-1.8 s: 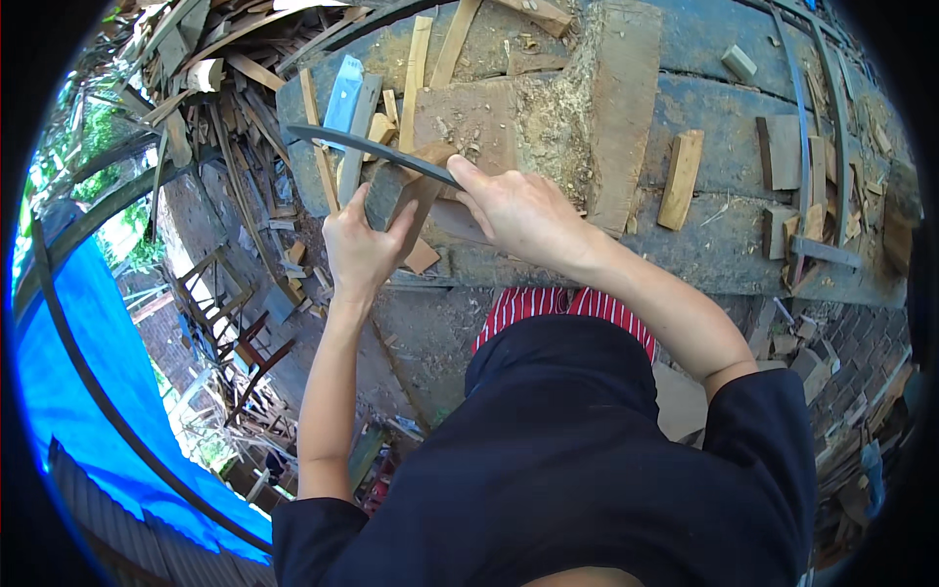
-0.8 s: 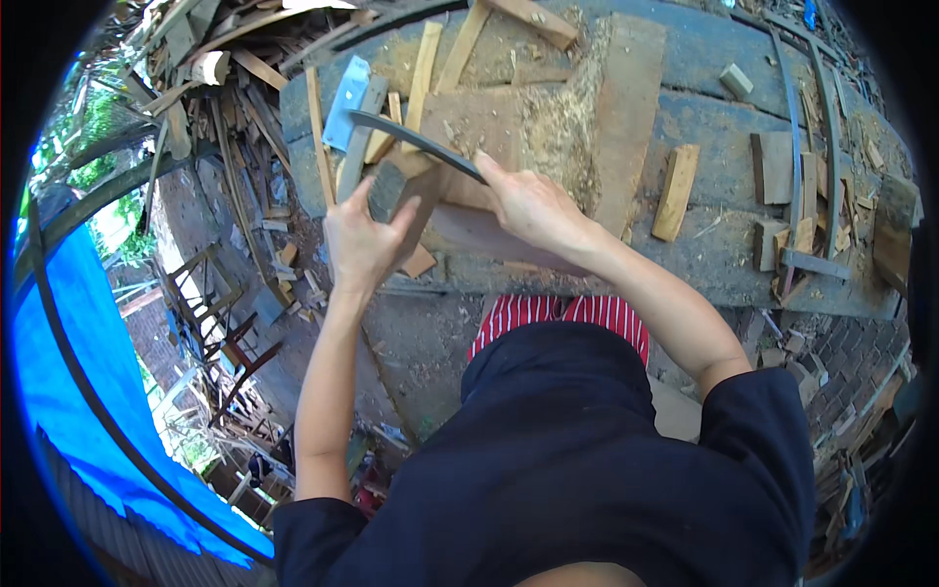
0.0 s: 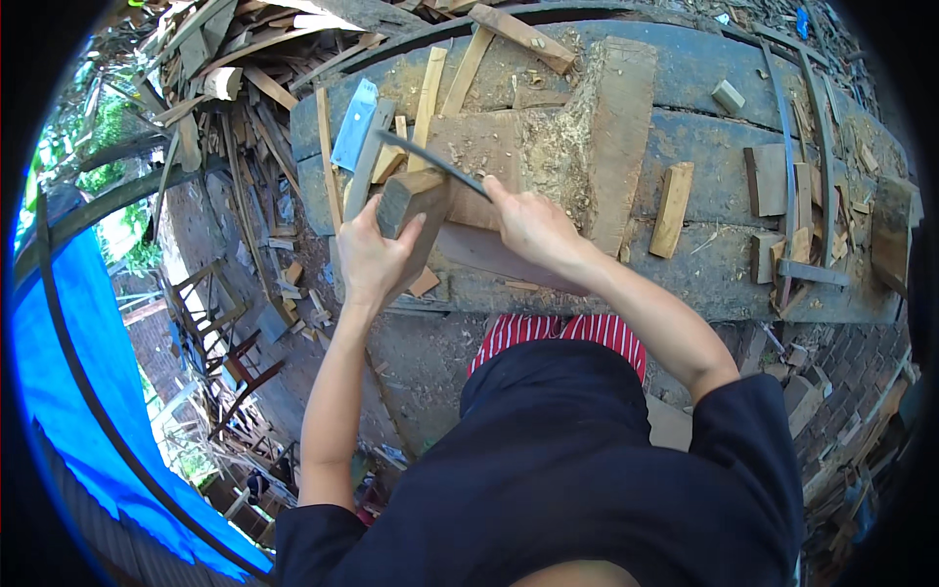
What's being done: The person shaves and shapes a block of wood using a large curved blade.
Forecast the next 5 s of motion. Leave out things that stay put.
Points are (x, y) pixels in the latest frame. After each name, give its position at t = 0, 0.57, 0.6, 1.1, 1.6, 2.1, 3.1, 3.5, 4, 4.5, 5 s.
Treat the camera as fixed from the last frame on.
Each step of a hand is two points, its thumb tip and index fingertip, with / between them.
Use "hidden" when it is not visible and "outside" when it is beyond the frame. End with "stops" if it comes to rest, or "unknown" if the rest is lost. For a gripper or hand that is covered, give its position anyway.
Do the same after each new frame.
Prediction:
square wooden block: (415, 205) (413, 205) (407, 208) (423, 204) (417, 208) (426, 194) (412, 218) (425, 311) (434, 376) (472, 329) (511, 294)
large curved blade with long handle: (456, 175) (458, 177) (447, 178) (440, 165) (462, 169) (472, 164) (507, 154) (533, 160) stops
left hand: (423, 215)/(395, 191) (418, 210)/(394, 189) (418, 210)/(393, 188) (427, 213)/(400, 190) (419, 205)/(386, 181) (424, 199)/(393, 177) (412, 236)/(385, 212) (423, 339)/(396, 304) (408, 398)/(375, 344) (304, 288)/(339, 225) (388, 274)/(387, 217)
right hand: (495, 210)/(494, 194) (500, 206)/(497, 189) (498, 210)/(494, 192) (499, 205)/(490, 188) (509, 214)/(502, 194) (516, 203)/(507, 182) (553, 176)/(539, 152) (451, 246)/(451, 195) (558, 306)/(491, 218) (539, 290)/(521, 251) (562, 267)/(519, 281)

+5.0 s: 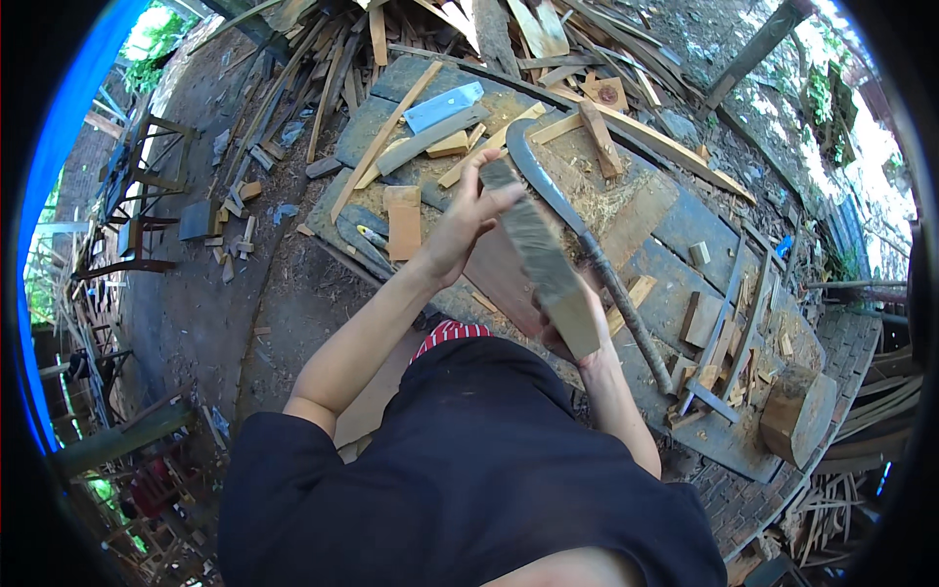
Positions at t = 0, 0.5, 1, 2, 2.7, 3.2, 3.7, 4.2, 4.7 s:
square wooden block: (540, 261) (540, 255) (517, 238) (504, 238) (484, 243) (464, 235) (447, 215) (452, 221) (461, 212)
large curved blade with long handle: (569, 217) (569, 217) (569, 217) (569, 217) (569, 217) (569, 217) (563, 198) (492, 184) (505, 175)
left hand: (504, 178)/(497, 158) (489, 157)/(510, 173) (493, 229)/(533, 246) (413, 219)/(447, 227) (416, 243)/(448, 242) (443, 227)/(429, 213) (449, 190)/(439, 175) (448, 190)/(442, 165) (456, 184)/(448, 162)
right hand: (572, 269)/(532, 267) (532, 284)/(485, 294) (549, 250)/(537, 227) (553, 257)/(549, 256) (535, 266)/(525, 273) (539, 263)/(548, 255) (574, 239)/(573, 210) (494, 242)/(493, 210) (505, 229)/(503, 202)

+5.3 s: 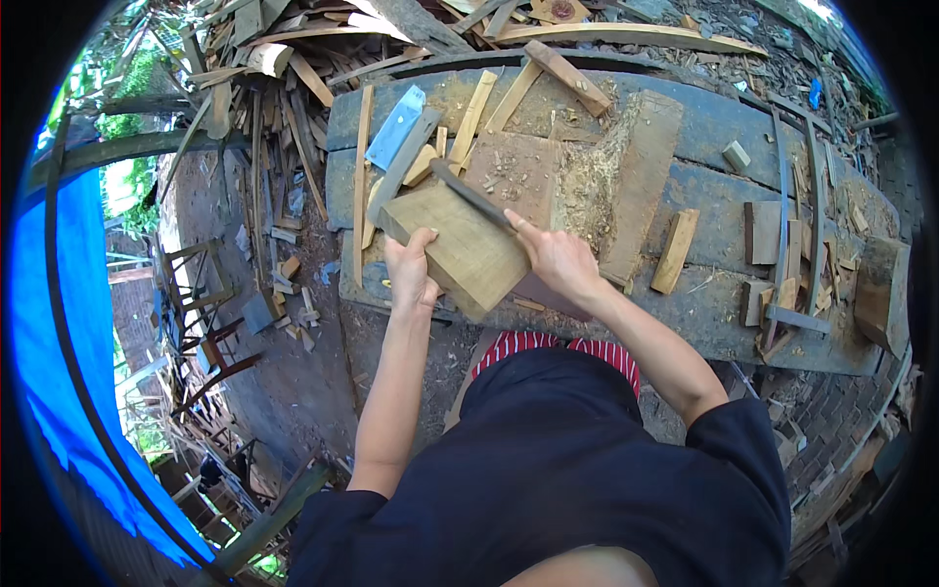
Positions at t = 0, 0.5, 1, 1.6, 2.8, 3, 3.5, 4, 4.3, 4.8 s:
square wooden block: (456, 247) (457, 244) (454, 264) (468, 285) (453, 220) (456, 219) (451, 221) (456, 220) (455, 210) (456, 212)
large curved blade with long handle: (481, 203) (486, 200) (504, 184) (562, 194) (496, 223) (507, 224) (500, 242) (512, 235) (510, 223) (512, 226)
left hand: (432, 230)/(413, 206) (427, 227)/(410, 206) (412, 261)/(408, 241) (464, 208)/(460, 189) (416, 221)/(426, 202) (413, 225)/(428, 207) (410, 218)/(425, 199) (412, 216)/(426, 196) (416, 216)/(427, 193) (422, 217)/(426, 195)
right hand: (520, 241)/(508, 213) (522, 236)/(512, 209) (545, 217)/(532, 190) (509, 246)/(496, 254) (552, 282)/(533, 236) (560, 283)/(541, 241) (569, 294)/(545, 254) stops

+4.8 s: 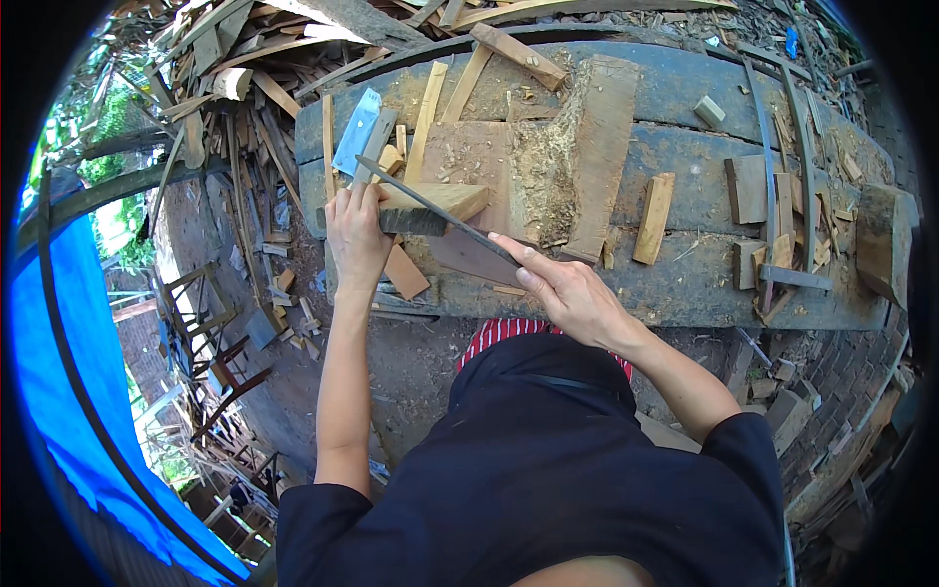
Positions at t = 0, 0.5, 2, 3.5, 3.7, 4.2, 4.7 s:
square wooden block: (415, 210) (416, 216) (417, 222) (404, 202) (399, 205) stops
large curved blade with long handle: (452, 220) (458, 224) (430, 198) (474, 195) (470, 197) (442, 212) (457, 201)
left hand: (384, 220)/(382, 199) (381, 224)/(381, 206) (406, 247)/(384, 231) (347, 207)/(358, 191) (346, 209)/(349, 203) stops
right hand: (524, 278)/(499, 235) (531, 272)/(506, 238) (509, 247)/(486, 216) (520, 252)/(500, 216) (514, 252)/(492, 222) (514, 259)/(488, 227) (515, 255)/(495, 230)

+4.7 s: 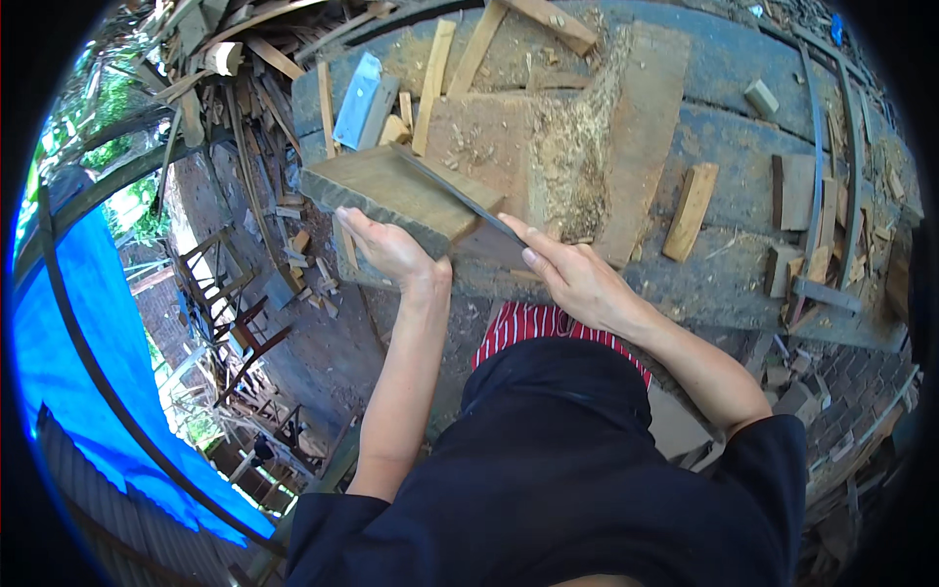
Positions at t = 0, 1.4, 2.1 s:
square wooden block: (399, 198) (430, 198) (424, 200)
large curved blade with long handle: (469, 201) (431, 188) (492, 168)
left hand: (344, 210)/(352, 188) (472, 215)/(411, 195) (434, 194)/(398, 180)
right hand: (536, 260)/(515, 224) (522, 246)/(497, 201) (540, 213)/(526, 182)

